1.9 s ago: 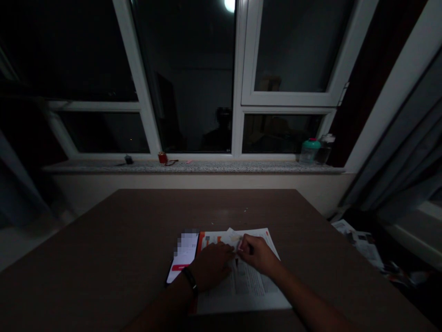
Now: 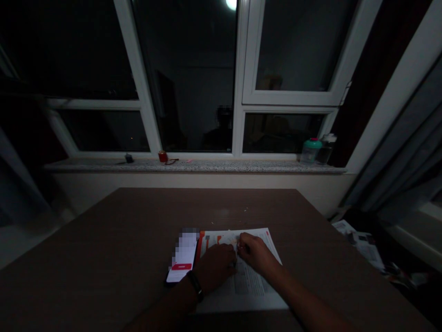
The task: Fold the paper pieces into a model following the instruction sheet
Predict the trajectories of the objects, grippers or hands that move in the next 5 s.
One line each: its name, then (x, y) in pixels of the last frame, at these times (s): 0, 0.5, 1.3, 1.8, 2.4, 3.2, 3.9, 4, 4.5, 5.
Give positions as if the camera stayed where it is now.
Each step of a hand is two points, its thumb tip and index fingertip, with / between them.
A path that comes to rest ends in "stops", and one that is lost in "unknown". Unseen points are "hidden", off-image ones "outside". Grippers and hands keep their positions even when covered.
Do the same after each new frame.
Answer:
left hand: (234, 271)/(235, 265) (234, 272)/(240, 261) (236, 276)/(238, 265) (235, 279)/(238, 259) (235, 277)/(235, 262) (234, 279)/(234, 264) (228, 280)/(235, 267) (227, 283)/(236, 267) (231, 283)/(240, 261) (232, 282)/(239, 261)
right hand: (243, 249)/(243, 251) (244, 249)/(242, 253) (246, 242)/(244, 246) (244, 247)/(245, 249) (243, 249)/(245, 247) (244, 247)/(245, 246) (246, 247)/(247, 245) (247, 246)/(247, 244) (243, 250)/(243, 247) (247, 244)/(247, 240)

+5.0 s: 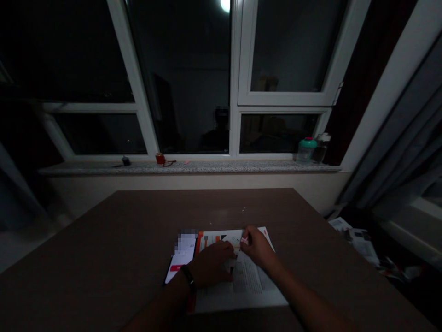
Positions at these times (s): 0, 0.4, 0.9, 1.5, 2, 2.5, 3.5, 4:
left hand: (230, 282)/(237, 261) (230, 284)/(237, 262) (233, 284)/(235, 261) (226, 260)/(235, 256) (227, 261)/(234, 255) (227, 267)/(236, 256) (229, 265)/(232, 249) (229, 265)/(232, 256)
right hand: (245, 244)/(245, 241) (243, 250)/(243, 246) (244, 249)/(243, 245) (240, 262)/(238, 256) (244, 255)/(242, 251) (252, 248)/(247, 245) (240, 262)/(237, 249) (240, 267)/(235, 248)

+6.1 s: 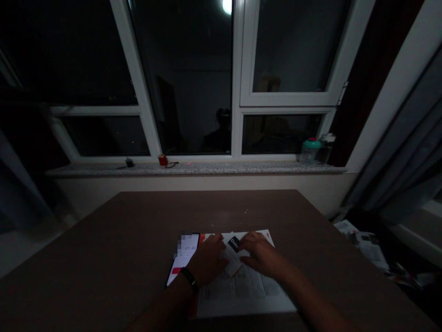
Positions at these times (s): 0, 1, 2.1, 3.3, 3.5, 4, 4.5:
left hand: (225, 262)/(227, 252) (229, 267)/(236, 253) (238, 284)/(240, 255) (234, 266)/(237, 253) (230, 263)/(233, 257) (226, 254)/(230, 253) (236, 262)/(243, 253)
right hand: (243, 260)/(238, 253) (244, 275)/(239, 254) (242, 273)/(237, 253) (240, 258)/(237, 255) (242, 268)/(237, 256) (241, 249)/(240, 251) (242, 241)/(243, 247)

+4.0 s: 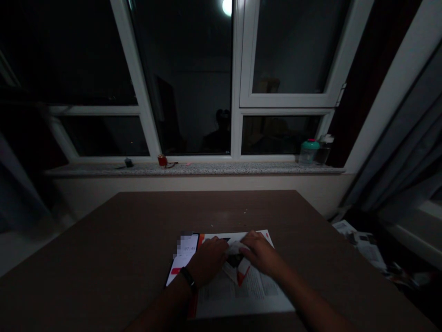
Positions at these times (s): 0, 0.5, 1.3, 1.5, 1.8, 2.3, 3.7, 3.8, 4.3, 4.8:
folded printed paper piece: (237, 260) (239, 256) (239, 257) (240, 258) (241, 259) (243, 259) (242, 256) (242, 256) (234, 252) (233, 248)
left hand: (225, 254)/(229, 253) (236, 262)/(242, 254) (242, 290)/(245, 271) (243, 292)/(245, 271) (245, 296)/(246, 273) (248, 301)/(249, 274) (250, 302)/(251, 274) (249, 300)/(250, 274) (239, 288)/(242, 265) (236, 286)/(243, 261)
right hand: (240, 250)/(239, 251) (241, 241)/(242, 248) (242, 249)/(241, 247) (243, 251)/(241, 248) (243, 249)/(240, 244) (244, 246)/(240, 241) (248, 244)/(241, 239) (248, 245)/(241, 238) (248, 245)/(243, 246) (250, 249)/(239, 249)

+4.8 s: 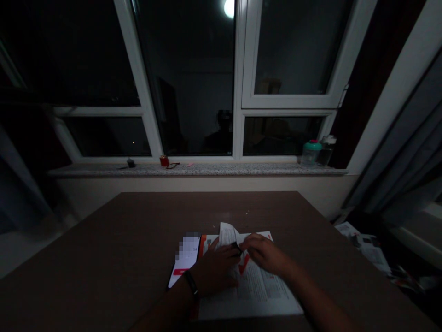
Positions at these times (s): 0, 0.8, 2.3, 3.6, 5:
left hand: (239, 287)/(245, 262) (238, 296)/(242, 268) (235, 302)/(245, 269) (236, 310)/(244, 274) (236, 310)/(245, 275)
right hand: (253, 251)/(241, 250) (251, 255)/(236, 249) (250, 263)/(239, 256) (248, 259)/(239, 258) (245, 259)/(240, 260)

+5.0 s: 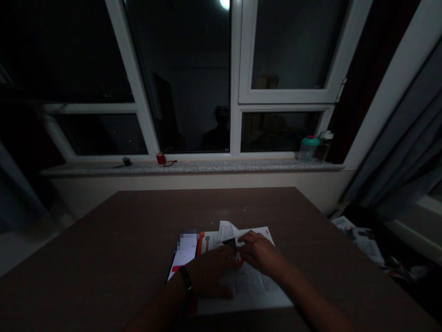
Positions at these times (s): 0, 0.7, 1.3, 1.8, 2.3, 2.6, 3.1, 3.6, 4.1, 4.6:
right hand: (243, 255)/(238, 256) (242, 257)/(238, 256) (241, 270)/(237, 256) (247, 253)/(238, 249) (247, 253)/(238, 250) (246, 253)/(236, 249) (244, 255)/(239, 252) (241, 264)/(239, 250) (246, 247)/(240, 248) (242, 250)/(239, 247)

